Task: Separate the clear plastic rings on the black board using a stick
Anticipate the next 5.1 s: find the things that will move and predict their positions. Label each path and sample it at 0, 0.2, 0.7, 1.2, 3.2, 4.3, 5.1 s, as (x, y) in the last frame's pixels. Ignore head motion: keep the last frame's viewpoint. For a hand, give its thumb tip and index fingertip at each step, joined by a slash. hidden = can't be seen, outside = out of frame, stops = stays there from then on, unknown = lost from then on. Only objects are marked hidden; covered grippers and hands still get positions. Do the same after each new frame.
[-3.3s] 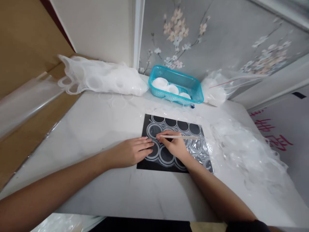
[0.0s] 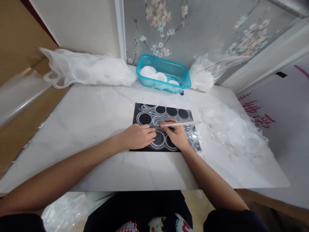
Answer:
flat white stick: (179, 124) (179, 126) (179, 125) (215, 102) (200, 128) (232, 110) (196, 146)
left hand: (154, 139)/(152, 137) (153, 140)/(154, 135) (153, 140)/(157, 133) (152, 138)/(157, 133) unknown
right hand: (161, 126)/(159, 127) (161, 126)/(158, 126) (161, 126)/(159, 126) (193, 100)/(185, 99) (179, 126)/(176, 127) (209, 103)/(200, 104) (175, 145)/(172, 145)

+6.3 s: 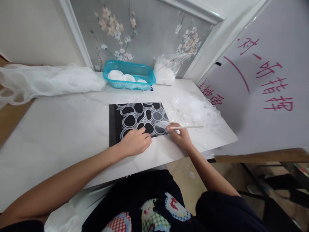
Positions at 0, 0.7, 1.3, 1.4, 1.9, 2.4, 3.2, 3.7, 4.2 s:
flat white stick: (186, 127) (180, 129) (178, 113) (176, 115) (173, 113) (174, 113) (196, 97) (184, 116) (183, 117)
left hand: (150, 140)/(146, 141) (158, 143)/(158, 139) (157, 142)/(157, 141) (160, 137)/(158, 136) (158, 132)/(158, 127) (158, 132)/(156, 128) (156, 133)/(157, 128) (168, 137)/(167, 127) (167, 136)/(167, 128)
right hand: (168, 127)/(166, 128) (164, 132)/(162, 132) (169, 108)/(166, 109) (163, 114)/(161, 116) (160, 116)/(158, 118) (160, 117)/(158, 119) (179, 96)/(174, 96) (170, 118)/(168, 119) (169, 118)/(167, 120)

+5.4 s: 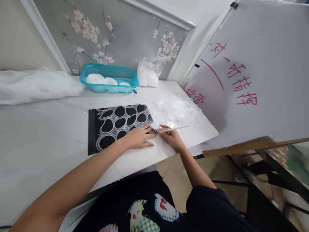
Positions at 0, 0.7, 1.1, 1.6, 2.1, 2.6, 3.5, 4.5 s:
flat white stick: (174, 129) (169, 134) (179, 115) (178, 122) (171, 129) (167, 138) (170, 118) (170, 129)
right hand: (159, 132)/(157, 132) (159, 134)/(155, 136) (173, 109)/(169, 108) (164, 124)/(162, 125) (158, 132)/(157, 133) (158, 135)/(154, 136) (157, 119)/(156, 119) (158, 132)/(159, 137)

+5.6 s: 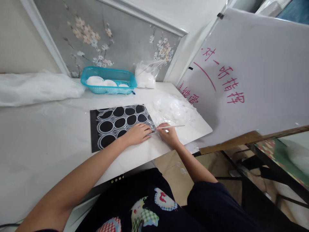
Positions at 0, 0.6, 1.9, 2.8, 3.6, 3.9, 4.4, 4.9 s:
flat white stick: (170, 127) (165, 123) (165, 125) (174, 106) (155, 105) (154, 107) (158, 106) (139, 108)
left hand: (151, 137)/(152, 132) (146, 133)/(145, 125) (151, 138)/(151, 132) (126, 112)/(125, 108) (101, 122)/(95, 105) (99, 119)/(101, 115) (92, 120)/(92, 108) (92, 123)/(98, 121)
right hand: (157, 128)/(155, 130) (152, 127)/(151, 129) (153, 128)/(151, 130) (167, 107)/(166, 108) (147, 111)/(149, 116) (148, 111)/(146, 113) (146, 108)/(145, 110) (127, 114)/(128, 114)

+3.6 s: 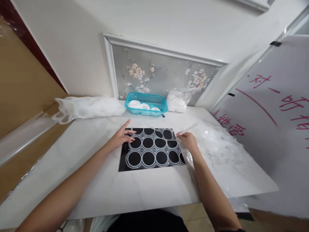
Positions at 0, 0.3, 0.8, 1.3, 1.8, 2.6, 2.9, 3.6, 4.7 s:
flat white stick: (187, 130) (186, 132) (191, 131) (171, 131) (141, 130) (138, 141) (157, 128) (153, 135) (169, 128)
clear plastic ring sheet: (154, 148) (154, 147) (152, 145) (149, 146) stops
left hand: (135, 138)/(132, 121) (134, 136)/(135, 132) (128, 135)/(129, 123) (127, 137)/(131, 136) (126, 151)/(132, 149) (126, 153)/(133, 149) (132, 152)/(132, 149) (135, 156)/(139, 149) (134, 155)/(139, 150)
right hand: (177, 134)/(179, 140) (178, 134)/(176, 136) (177, 132)/(175, 133) (158, 135)/(158, 135) (128, 137)/(129, 138) (136, 130)/(133, 132) (143, 127)/(142, 129) (140, 140)/(140, 143) (157, 126)/(155, 128)

